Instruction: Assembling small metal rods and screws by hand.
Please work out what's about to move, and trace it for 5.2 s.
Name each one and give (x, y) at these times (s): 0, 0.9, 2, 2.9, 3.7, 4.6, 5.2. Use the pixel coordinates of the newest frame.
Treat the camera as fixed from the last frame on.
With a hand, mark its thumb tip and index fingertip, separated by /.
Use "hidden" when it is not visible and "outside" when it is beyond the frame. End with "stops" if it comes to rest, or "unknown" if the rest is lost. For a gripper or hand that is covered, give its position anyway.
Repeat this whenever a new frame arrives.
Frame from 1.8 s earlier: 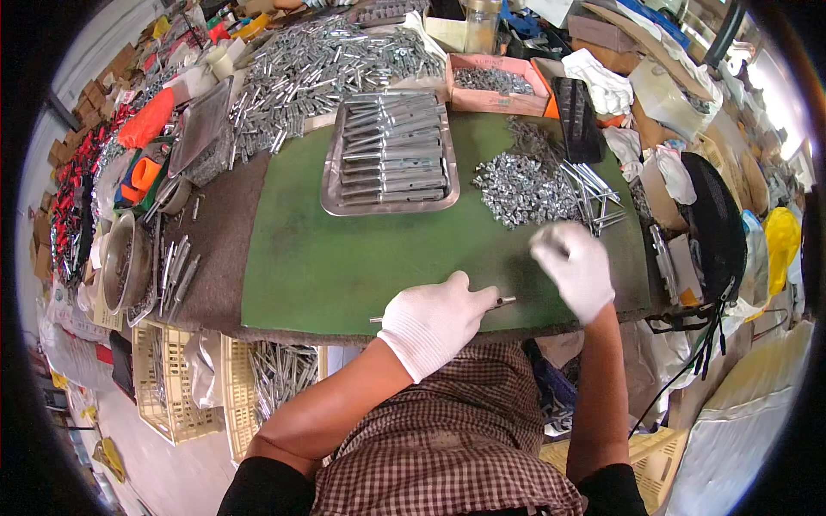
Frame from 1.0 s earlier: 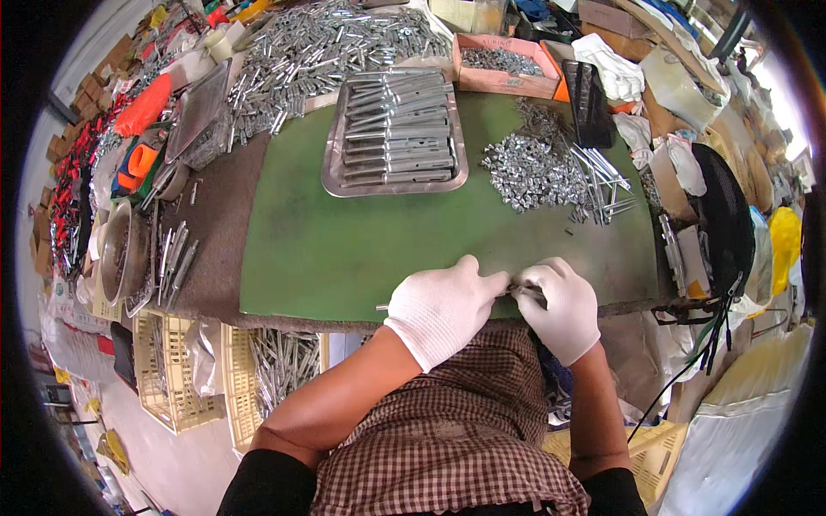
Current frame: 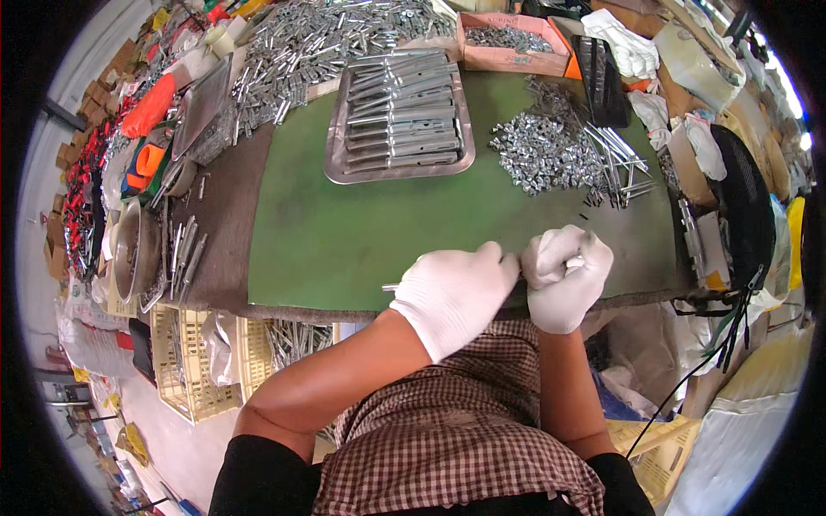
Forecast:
long metal rod assembly: hidden hidden (394, 71) (442, 263) (448, 275) stops
short metal hand tool: (573, 263) (559, 247) (548, 240) (546, 248) hidden hidden hidden
left hand: (495, 285)/(504, 270) (243, 371)/(239, 361) (431, 88)/(427, 71) (477, 268)/(498, 251) (478, 277)/(489, 264) stops
right hand: (592, 228)/(557, 278) (569, 204)/(547, 182) (536, 236)/(518, 233) (532, 253)/(526, 262) (570, 159)/(574, 149) (522, 252)/(531, 239) (551, 221)/(559, 211)

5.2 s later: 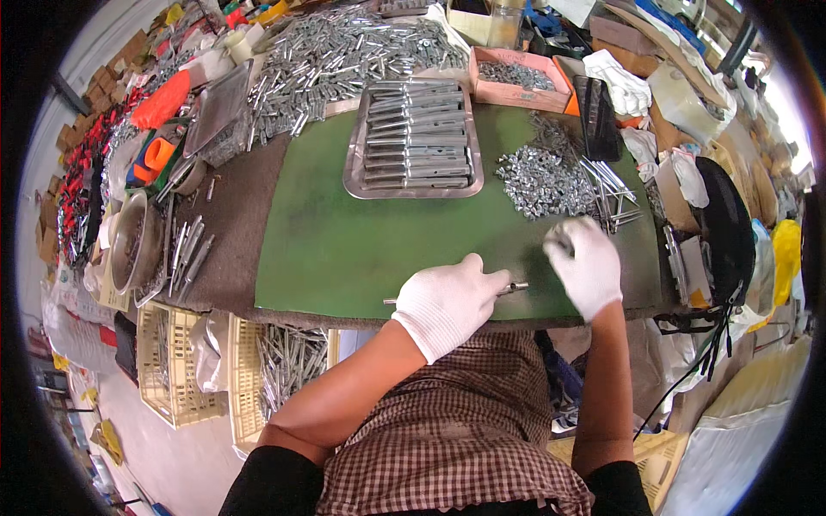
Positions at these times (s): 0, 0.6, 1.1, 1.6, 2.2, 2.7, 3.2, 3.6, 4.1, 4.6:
long metal rod assembly: hidden hidden hidden hidden hidden hidden (446, 182) (472, 252) (481, 264) (470, 266)
short metal hand tool: hidden (534, 287) (571, 258) (572, 257) (559, 265) (554, 271) (563, 264) (559, 252) (564, 247) (561, 266)
left hand: (489, 296)/(493, 283) (488, 298)/(502, 279) (487, 299)/(503, 283) (483, 292)/(482, 280) (240, 350)/(237, 341) (450, 149)/(443, 139) (484, 193)/(478, 176) (506, 269)/(505, 247) (511, 270)/(507, 256) (498, 276)/(506, 258)
right hand: (551, 246)/(558, 238) (522, 291)/(532, 283) (593, 234)/(563, 272) (589, 240)/(562, 250) (565, 229)/(544, 213) (543, 267)/(528, 268) (548, 262)/(530, 260) (542, 252)/(528, 248) (556, 247)/(533, 256) (545, 271)/(539, 275)

